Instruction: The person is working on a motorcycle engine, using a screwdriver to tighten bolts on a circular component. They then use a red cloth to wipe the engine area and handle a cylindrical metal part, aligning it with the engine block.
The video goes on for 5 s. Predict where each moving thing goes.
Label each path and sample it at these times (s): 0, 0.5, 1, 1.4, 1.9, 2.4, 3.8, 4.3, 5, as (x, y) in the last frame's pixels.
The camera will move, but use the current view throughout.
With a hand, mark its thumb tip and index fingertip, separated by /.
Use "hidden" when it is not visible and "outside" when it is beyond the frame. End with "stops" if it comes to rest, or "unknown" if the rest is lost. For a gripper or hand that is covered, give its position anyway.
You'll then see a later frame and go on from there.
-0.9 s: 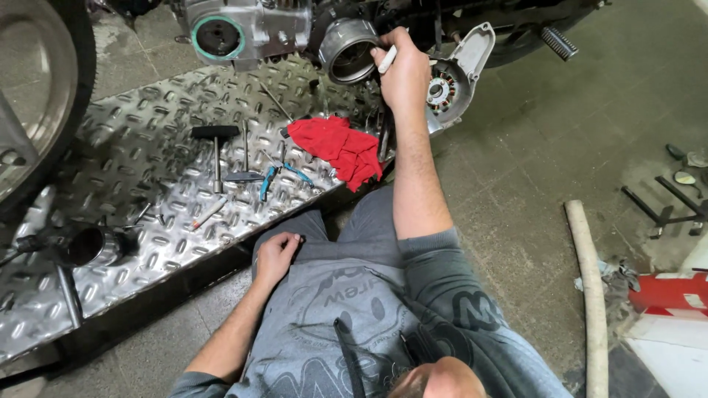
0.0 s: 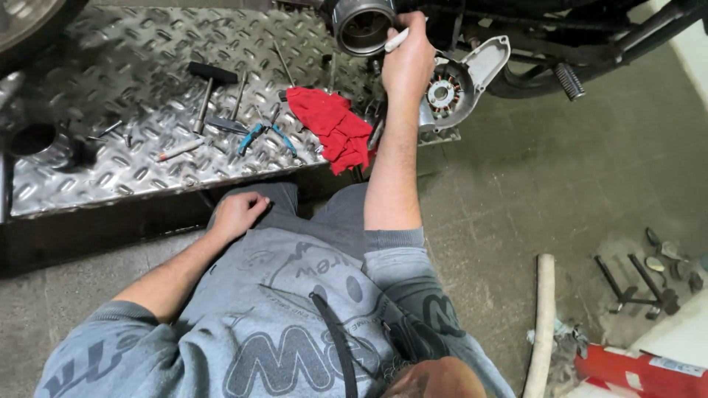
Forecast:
white marker pen: (398, 40) (402, 38) (305, 109) (279, 108) (262, 100) stops
right hand: (391, 28)/(403, 18) (394, 28)/(407, 19) (315, 118)/(309, 108) (291, 129)/(285, 126) (222, 121)/(219, 112) (195, 106)/(195, 104) outside outside outside

